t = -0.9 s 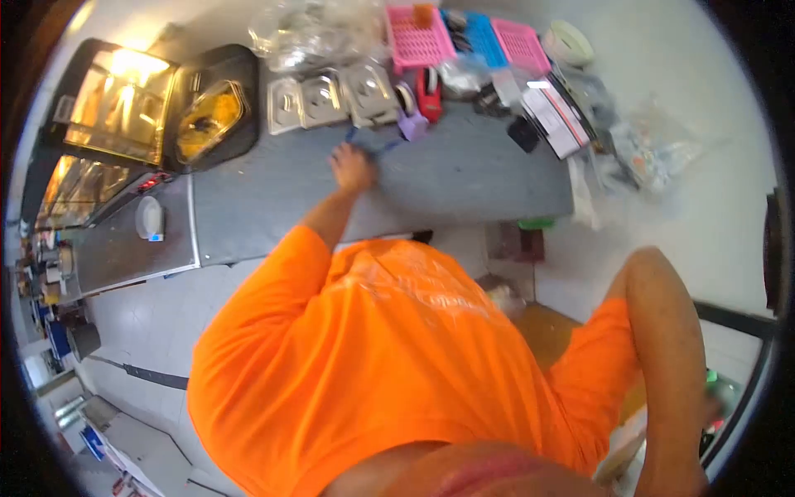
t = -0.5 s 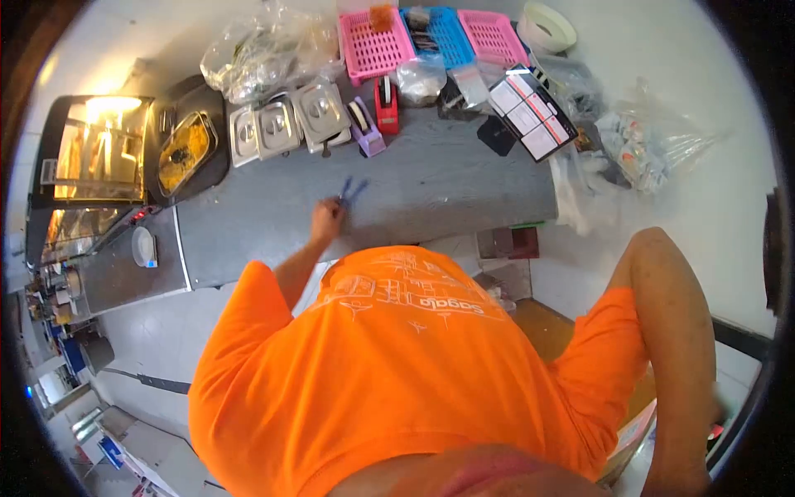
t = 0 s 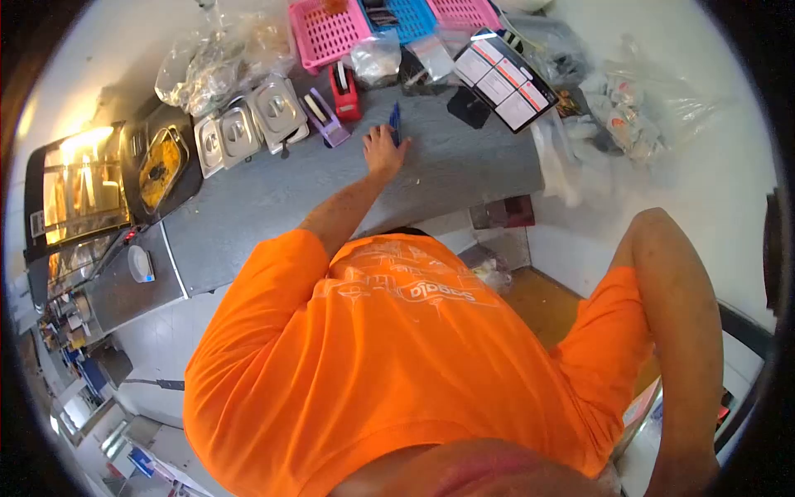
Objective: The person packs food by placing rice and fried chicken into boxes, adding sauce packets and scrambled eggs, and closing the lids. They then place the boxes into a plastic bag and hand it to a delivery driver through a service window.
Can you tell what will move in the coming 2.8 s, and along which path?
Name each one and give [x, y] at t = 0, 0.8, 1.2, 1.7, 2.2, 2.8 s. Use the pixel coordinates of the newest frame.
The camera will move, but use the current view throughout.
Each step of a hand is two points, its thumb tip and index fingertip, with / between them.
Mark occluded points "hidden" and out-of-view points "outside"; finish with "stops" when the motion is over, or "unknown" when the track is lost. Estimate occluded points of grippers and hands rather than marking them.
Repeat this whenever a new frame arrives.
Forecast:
left hand: [407, 140]/[394, 130] [518, 87]/[510, 58] [445, 145]/[450, 117] [322, 259]/[320, 243] [300, 291]/[298, 278] [297, 278]/[297, 266]

